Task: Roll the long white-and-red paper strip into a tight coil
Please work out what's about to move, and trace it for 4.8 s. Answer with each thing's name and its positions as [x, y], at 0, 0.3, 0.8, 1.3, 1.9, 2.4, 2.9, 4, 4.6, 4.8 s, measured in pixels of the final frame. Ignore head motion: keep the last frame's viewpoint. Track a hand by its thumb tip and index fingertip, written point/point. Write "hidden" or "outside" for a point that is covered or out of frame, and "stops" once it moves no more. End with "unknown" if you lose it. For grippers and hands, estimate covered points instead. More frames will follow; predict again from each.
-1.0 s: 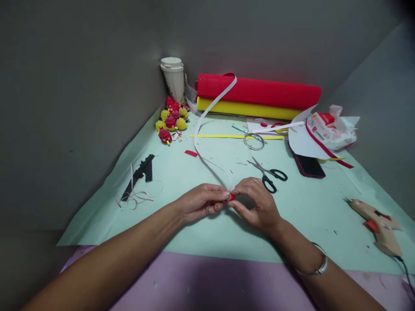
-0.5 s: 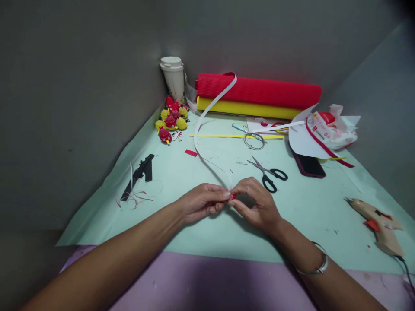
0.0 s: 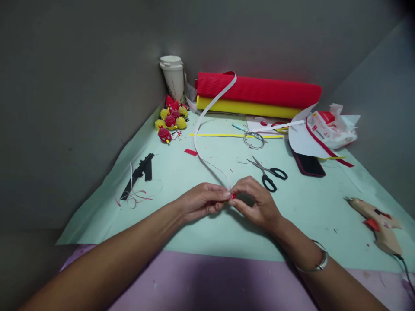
left hand: [233, 196]/[231, 200] [233, 195]/[231, 199] [232, 193]/[231, 197] [233, 191]/[233, 197] [232, 191]/[232, 196] [232, 192]/[233, 196] [231, 190]/[232, 194] stops

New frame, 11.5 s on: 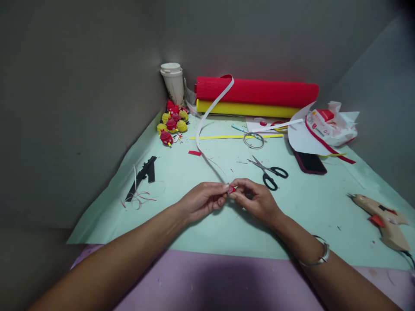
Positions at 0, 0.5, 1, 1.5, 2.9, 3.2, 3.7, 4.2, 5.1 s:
long white-and-red paper strip: [198, 136] [200, 136] [197, 137] [199, 137] [198, 136] [198, 136] [197, 136] [197, 137] [186, 118]
left hand: [231, 188]/[232, 194] [231, 189]/[233, 195] [231, 188]/[232, 193] [231, 188]/[233, 195] [231, 188]/[233, 196] [232, 190]/[233, 196] [231, 188]/[232, 192] [232, 190]/[234, 195] [231, 175]/[229, 179]
right hand: [231, 195]/[230, 190] [231, 196]/[230, 190] [232, 195]/[231, 190] [231, 195]/[230, 191] [232, 195]/[230, 190] [233, 195]/[230, 191] [230, 195]/[231, 188] [232, 196]/[230, 190] [238, 182]/[237, 174]

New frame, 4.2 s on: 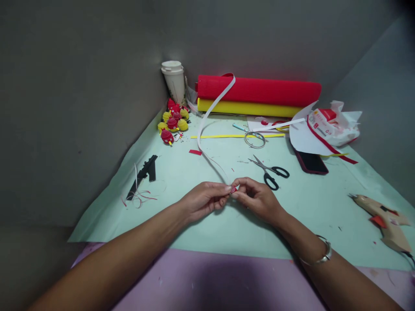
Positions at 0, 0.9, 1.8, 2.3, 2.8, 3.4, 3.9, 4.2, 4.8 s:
long white-and-red paper strip: [198, 136] [187, 116] [256, 94] [259, 67] [226, 100] [192, 122] [193, 121] [188, 119] [188, 121]
left hand: [233, 189]/[235, 195] [232, 174]/[230, 178] [239, 183]/[232, 186] [238, 187]/[233, 190] [236, 185]/[233, 190] [229, 182]/[231, 186] [224, 182]/[225, 184] [216, 177]/[218, 179] [218, 178]/[220, 180]
right hand: [233, 195]/[231, 190] [239, 182]/[238, 174] [249, 33]/[237, 54] outside/[248, 7] [258, 40]/[266, 40] [234, 188]/[235, 179] [222, 178]/[216, 168] [280, 85]/[277, 93] [281, 81]/[285, 65]

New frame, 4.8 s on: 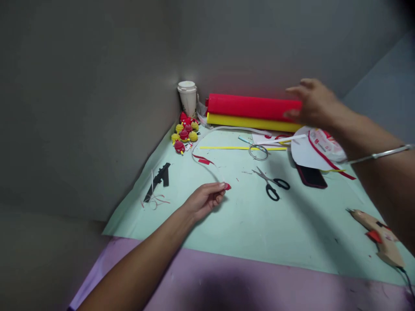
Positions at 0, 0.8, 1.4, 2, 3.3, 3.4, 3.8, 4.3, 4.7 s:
left hand: [224, 188]/[226, 189] [225, 187]/[227, 189] [225, 187]/[227, 189] [226, 188]/[229, 191] [227, 191]/[227, 198] stops
right hand: [280, 108]/[284, 94] [236, 191]/[235, 191] [260, 138]/[259, 135] [227, 195]/[228, 188] [228, 198]/[226, 192] [228, 199]/[226, 193] [228, 196]/[230, 188] [228, 196]/[229, 192] [228, 197]/[228, 193]

